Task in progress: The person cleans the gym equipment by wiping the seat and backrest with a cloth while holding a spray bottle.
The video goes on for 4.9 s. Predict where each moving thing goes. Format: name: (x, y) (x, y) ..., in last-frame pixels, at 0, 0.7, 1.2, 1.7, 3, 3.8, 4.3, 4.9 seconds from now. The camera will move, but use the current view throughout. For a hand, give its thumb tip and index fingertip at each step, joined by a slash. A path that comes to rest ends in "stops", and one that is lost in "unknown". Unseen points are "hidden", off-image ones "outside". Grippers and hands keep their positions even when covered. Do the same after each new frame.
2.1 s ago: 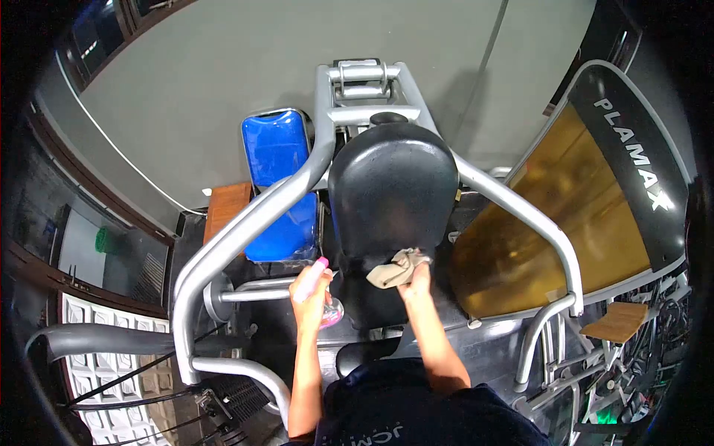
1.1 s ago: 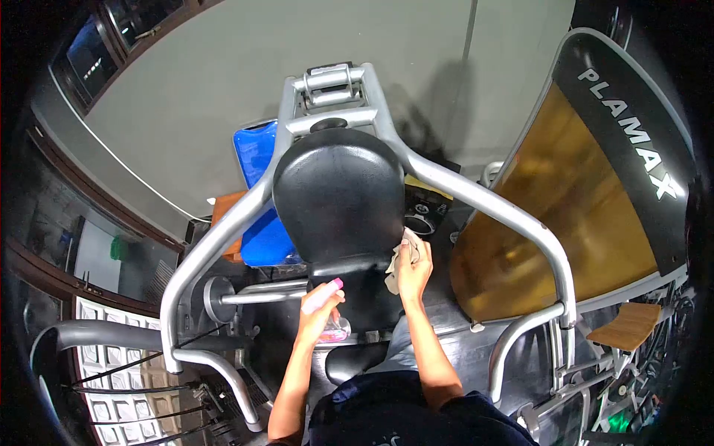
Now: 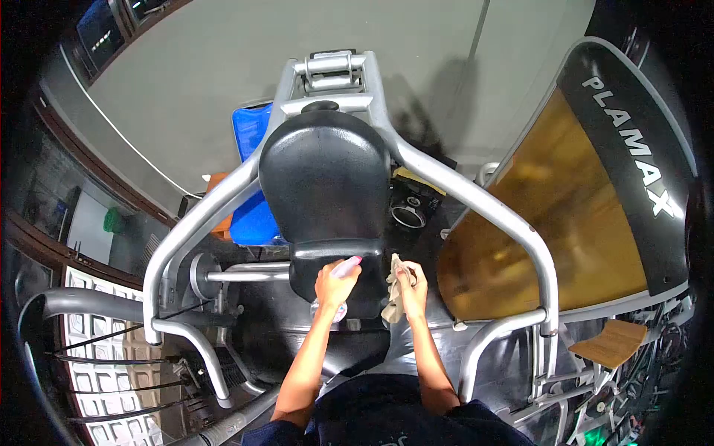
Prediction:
clear spray bottle with pink nozzle: (340, 287) (326, 276) (325, 276) (323, 277) (300, 282) (275, 286) (273, 282) (266, 281)
beige cleaning cloth: (395, 288) (372, 267) (383, 252) (374, 261) (332, 259) (320, 260) stops
left hand: (358, 265)/(351, 264) (343, 262)/(347, 260) (341, 265)/(344, 263) (339, 264)/(342, 263) (316, 264)/(321, 258) (289, 265)/(292, 261) (281, 257)/(286, 251) (269, 253)/(273, 247)
right hand: (398, 268)/(399, 265) (369, 269)/(374, 255) (383, 246)/(386, 238) (373, 259)/(372, 245) (330, 254)/(334, 239) (320, 256)/(321, 243) (320, 251)/(326, 238) (322, 255)/(326, 241)

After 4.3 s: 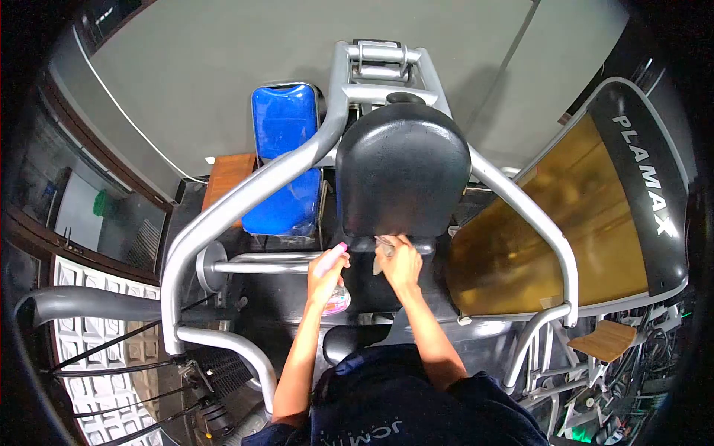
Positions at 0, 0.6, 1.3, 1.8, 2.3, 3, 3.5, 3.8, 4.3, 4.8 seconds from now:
clear spray bottle with pink nozzle: (332, 280) (323, 278) (317, 271) (312, 269) (298, 261) (299, 260) (318, 270) (323, 274) (337, 289) (344, 294)
beige cleaning cloth: (383, 252) (384, 256) (362, 254) (349, 264) (364, 256) (348, 262) (364, 270) (367, 263) (385, 254) (399, 264)
left hand: (344, 253)/(346, 246) (329, 248)/(330, 242) (321, 244)/(319, 234) (314, 243)/(317, 241) (303, 236)/(305, 243) (302, 237)/(303, 244) (327, 249)/(329, 247) (337, 255)/(340, 256) (364, 273)/(358, 276) (372, 282)/(365, 283)
right hand: (380, 246)/(386, 234) (383, 251)/(387, 236) (359, 249)/(367, 237) (348, 262)/(348, 247) (328, 248)/(330, 244) (353, 264)/(347, 257) (363, 270)/(357, 262) (367, 260)/(365, 248) (383, 251)/(382, 239) (396, 261)/(395, 252)

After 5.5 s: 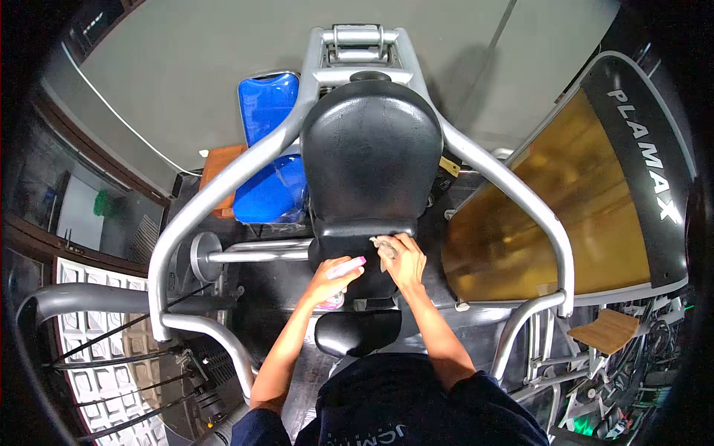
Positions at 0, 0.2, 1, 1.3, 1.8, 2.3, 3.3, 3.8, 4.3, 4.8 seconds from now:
clear spray bottle with pink nozzle: (337, 282) (337, 288) (363, 291) (368, 290) (373, 283) (378, 278) (376, 277) (357, 274) (349, 272) (346, 273)
beige cleaning cloth: (384, 250) (388, 236) (405, 235) (407, 258) (421, 241) (419, 259) (420, 257) (415, 256) (413, 263) (399, 270)
left hand: (362, 269)/(359, 269) (358, 266)/(360, 264) (377, 270)/(377, 262) (381, 267)/(380, 261) (388, 262)/(387, 258) (392, 258)/(392, 255) (391, 263)/(390, 263) (371, 257)/(371, 260) (366, 259)/(370, 254) (365, 261)/(367, 261)
right hand: (383, 247)/(382, 236) (389, 236)/(389, 224) (403, 235)/(406, 223) (404, 258)/(409, 246) (421, 230)/(423, 223) (421, 237)/(420, 236) (423, 237)/(423, 238) (416, 248)/(422, 242) (411, 259)/(416, 250) (396, 268)/(399, 258)

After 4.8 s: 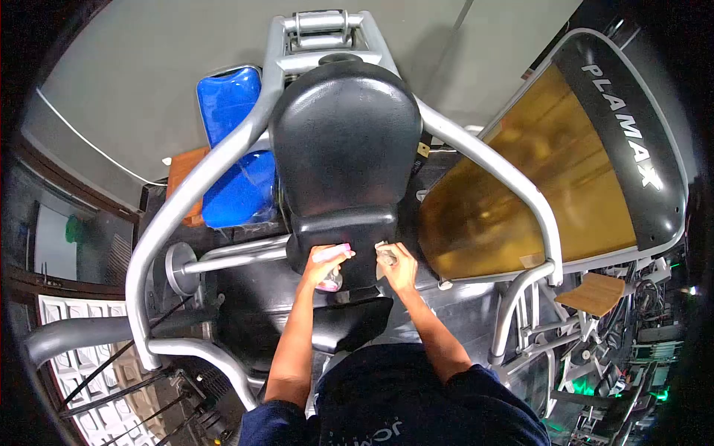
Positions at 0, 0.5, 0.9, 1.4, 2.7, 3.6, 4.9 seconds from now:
clear spray bottle with pink nozzle: (329, 268) (328, 267) (328, 268) (329, 267) (307, 316) (300, 301) (283, 293)
beige cleaning cloth: (384, 258) (373, 257) (376, 245) (376, 243) (351, 262) (332, 253) (307, 259)
left hand: (347, 253)/(349, 253) (346, 253)/(348, 252) (346, 253)/(349, 250) (346, 255)/(349, 249) (309, 289)/(308, 281) (304, 278)/(306, 282) (285, 271)/(286, 276)
right hand: (381, 256)/(382, 246) (372, 259)/(370, 249) (373, 241)/(375, 229) (371, 240)/(373, 231) (348, 257)/(350, 248) (327, 248)/(333, 237) (303, 254)/(300, 245)

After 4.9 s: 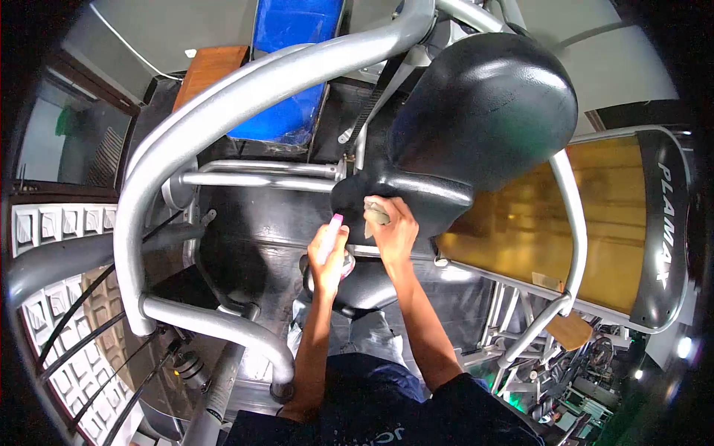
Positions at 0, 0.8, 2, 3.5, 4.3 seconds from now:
clear spray bottle with pink nozzle: (336, 250) (322, 243) (310, 242) (332, 258) (344, 263)
beige cleaning cloth: (375, 216) (396, 186) (379, 197) (376, 220) (390, 222)
left hand: (346, 224)/(344, 230) (330, 220)/(328, 227) (315, 219)/(318, 227) (338, 239)/(337, 236) (354, 244)/(354, 243)
right hand: (371, 209)/(373, 197) (355, 196)/(354, 193) (336, 189)/(337, 190) (371, 220)/(379, 208) (385, 221)/(394, 211)

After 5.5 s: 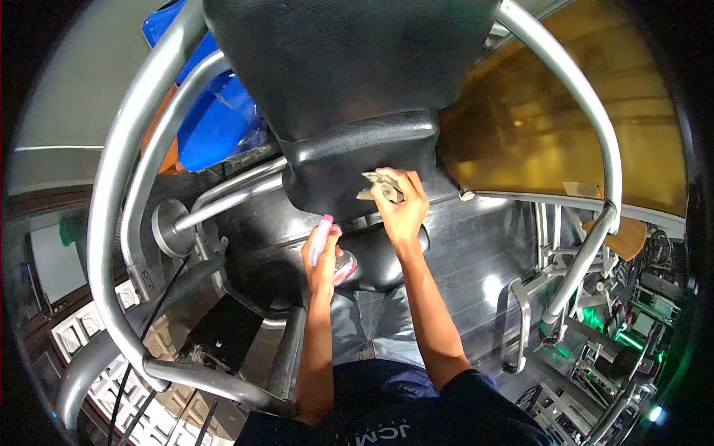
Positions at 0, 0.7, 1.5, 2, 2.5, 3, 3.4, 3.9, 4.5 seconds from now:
clear spray bottle with pink nozzle: (331, 252) (351, 242) (351, 250) (373, 250) (400, 248) (403, 234) (414, 224) (415, 219) (409, 211)
beige cleaning cloth: (383, 187) (418, 201) (398, 194) (414, 184) (429, 176) (446, 161) (446, 166) (438, 167) (436, 153)
left hand: (335, 227)/(337, 225) (359, 216)/(359, 213) (358, 225)/(359, 222) (379, 225)/(379, 224) (403, 221)/(401, 222) (407, 205)/(403, 204) (419, 196)/(418, 196) stops
right hand: (377, 184)/(383, 170) (419, 188)/(425, 181) (396, 189)/(402, 179) (413, 184)/(419, 171) (424, 173)/(433, 160) (443, 153)/(449, 144) (446, 155)/(448, 150) (440, 145)/(435, 141) (435, 142)/(432, 136)

